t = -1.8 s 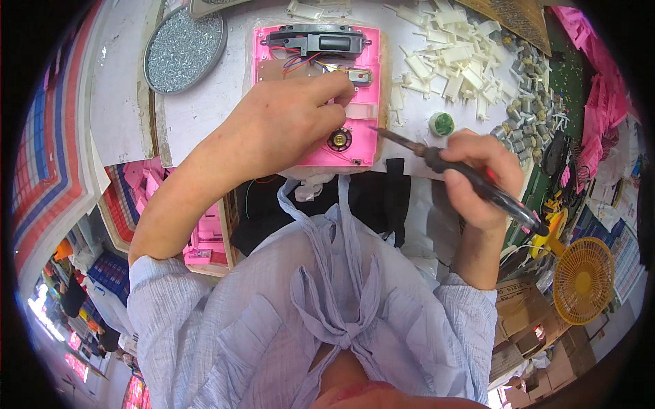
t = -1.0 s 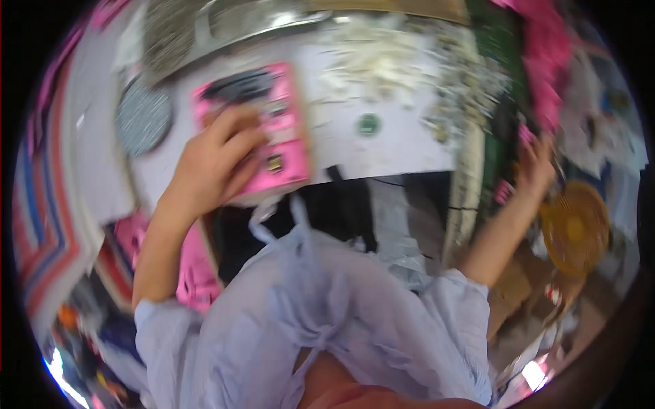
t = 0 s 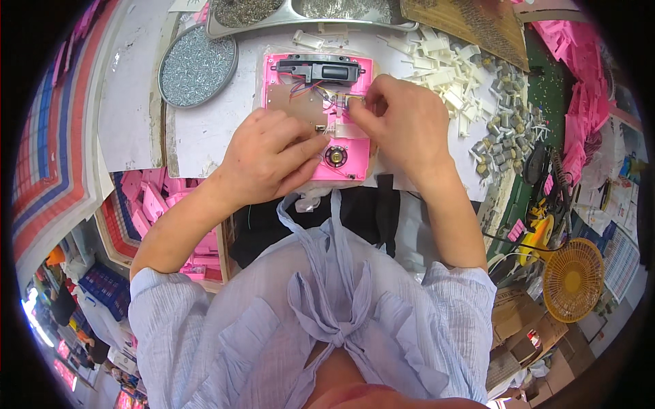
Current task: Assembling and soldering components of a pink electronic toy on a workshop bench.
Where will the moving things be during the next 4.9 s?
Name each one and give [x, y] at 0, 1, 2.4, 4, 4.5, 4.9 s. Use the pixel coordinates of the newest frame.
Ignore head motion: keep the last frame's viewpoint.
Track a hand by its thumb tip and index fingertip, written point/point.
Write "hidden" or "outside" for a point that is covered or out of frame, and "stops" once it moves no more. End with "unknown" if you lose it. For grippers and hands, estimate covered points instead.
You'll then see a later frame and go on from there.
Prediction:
pink plastic back cover: hidden hidden [408, 22] [316, 115] stops
left hand: [310, 159]/[324, 139] [339, 108]/[347, 94] [315, 54]/outside [195, 79]/[189, 73] [196, 67]/[190, 72] [248, 84]/[242, 84]
right hand: [355, 103]/[375, 103] [365, 109]/[374, 102] [483, 126]/[487, 47] [353, 147]/[352, 118] [214, 55]/[219, 49] [211, 43]/[220, 40]

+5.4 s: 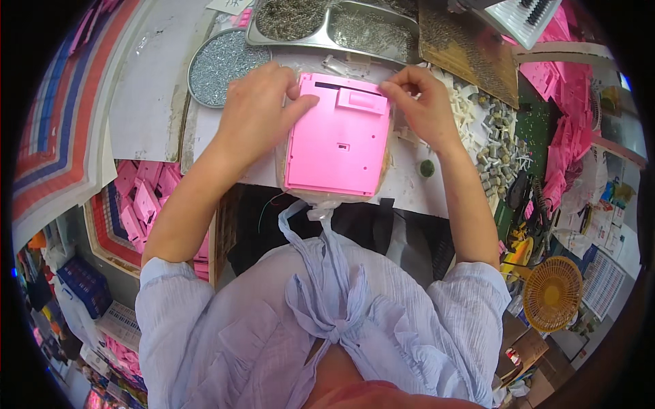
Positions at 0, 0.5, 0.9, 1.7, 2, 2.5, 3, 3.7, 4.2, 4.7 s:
gray electric screwdriver: outside outside hidden hidden hidden hidden hidden [493, 175] [522, 208] [512, 233]
left hand: [307, 98]/[286, 96] [224, 81]/[217, 80] [242, 106]/[238, 102] [356, 176]/[355, 163] [364, 208]/[361, 206] [341, 194]/[339, 193] [309, 166]/[303, 167] [330, 169]/[328, 162] [348, 178]/[359, 166] [357, 200]/[356, 189]
right hand: [384, 88]/[390, 87] [278, 65]/[277, 54] [236, 53]/[240, 51] [400, 129]/[407, 123] [370, 207]/[380, 196] [371, 174]/[381, 164] [470, 66]/[479, 51] [403, 170]/[416, 124] [504, 213]/[501, 142] [497, 264]/[498, 190]

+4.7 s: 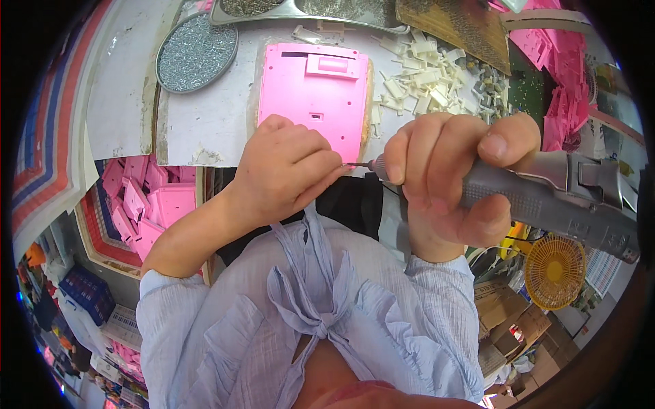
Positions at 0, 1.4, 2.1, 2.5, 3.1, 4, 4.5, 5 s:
gray electric screwdriver: [517, 194] [478, 165] [494, 179] [477, 204] [463, 215] [482, 158] [494, 38] [477, 1]
left hand: [336, 172]/[333, 161] [322, 165]/[311, 150] [186, 46]/[181, 49] [180, 34]/[173, 36] [260, 85]/[259, 73] [308, 142]/[312, 134] [309, 146]/[314, 135] [312, 145]/[314, 132]
right hand: [499, 236]/[493, 137] [467, 211]/[452, 113] [443, 180]/[444, 117] [404, 196]/[418, 148] [374, 202]/[396, 168] [359, 151]/[385, 133] [410, 39]/[423, 34] [416, 7]/outside

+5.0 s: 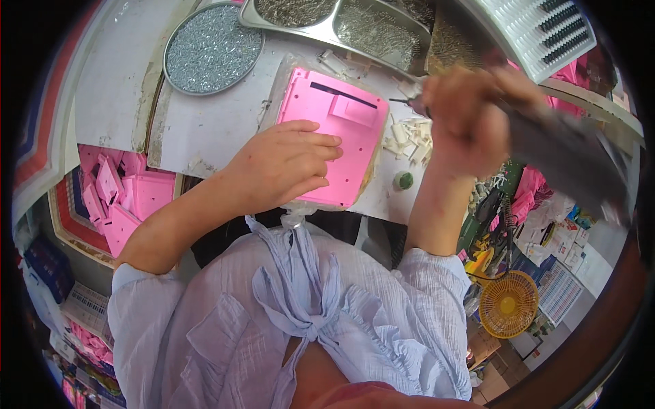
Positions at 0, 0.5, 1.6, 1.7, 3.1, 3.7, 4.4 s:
gray electric screwdriver: [532, 143] [469, 218] [488, 135] [495, 117] [447, 158] [394, 218] [355, 207]
left hand: [317, 180]/[323, 169] [303, 167]/[298, 159] [278, 137]/[268, 128] [270, 128]/[259, 121] [287, 145]/[265, 132] [281, 180]/[266, 167] [253, 154]/[234, 156]
right hand: [480, 119]/[491, 78] [438, 260]/[431, 182] [423, 139]/[441, 75] [421, 100]/[439, 51] [391, 187]/[394, 93] [294, 233]/[319, 154] [255, 177]/[268, 161]

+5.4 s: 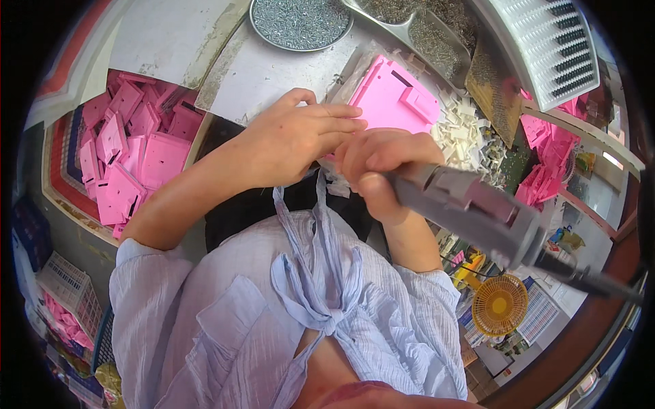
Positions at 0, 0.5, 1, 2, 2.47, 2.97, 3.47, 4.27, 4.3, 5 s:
pink toy body with circuit board: [384, 121] [384, 121] [384, 121] [186, 98] hidden hidden hidden hidden hidden hidden
pink plastic back cover: [386, 117] [386, 117] [386, 117] [186, 93] hidden hidden hidden hidden hidden hidden
gray electric screwdriver: [455, 204] [532, 198] [506, 180] [539, 228] [535, 176] [511, 77] stops
pink toy body with circuit board: hidden hidden hidden hidden hidden hidden [518, 40] [399, 130] [400, 130] [387, 124]
left hand: [318, 154]/[353, 136] [338, 142]/[374, 134] [375, 145]/[393, 139] [150, 103]/[131, 96] [112, 99]/[83, 96] unknown
right hand: [352, 184]/[378, 163] [524, 190]/[532, 161] [489, 144]/[498, 138] [545, 225]/[552, 205] [539, 173]/[539, 144] [517, 167]/[555, 162] [430, 60]/[378, 33] [402, 125]/[411, 136] [405, 124]/[413, 135] [389, 198]/[396, 193]

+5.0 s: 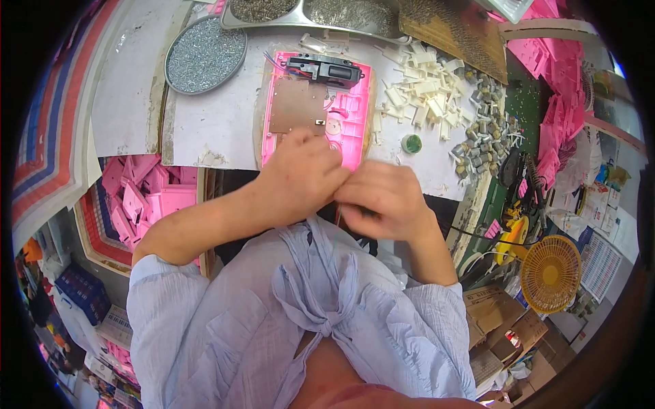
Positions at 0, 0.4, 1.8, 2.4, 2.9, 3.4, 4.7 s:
left hand: [334, 193]/[347, 165] [274, 182]/[278, 171] [273, 178]/[271, 168] [271, 177]/[271, 166] [276, 171]/[273, 163] [268, 175]/[269, 163] [374, 28]/[367, 19]
right hand: [351, 187]/[350, 180] [309, 170]/[307, 151] unknown

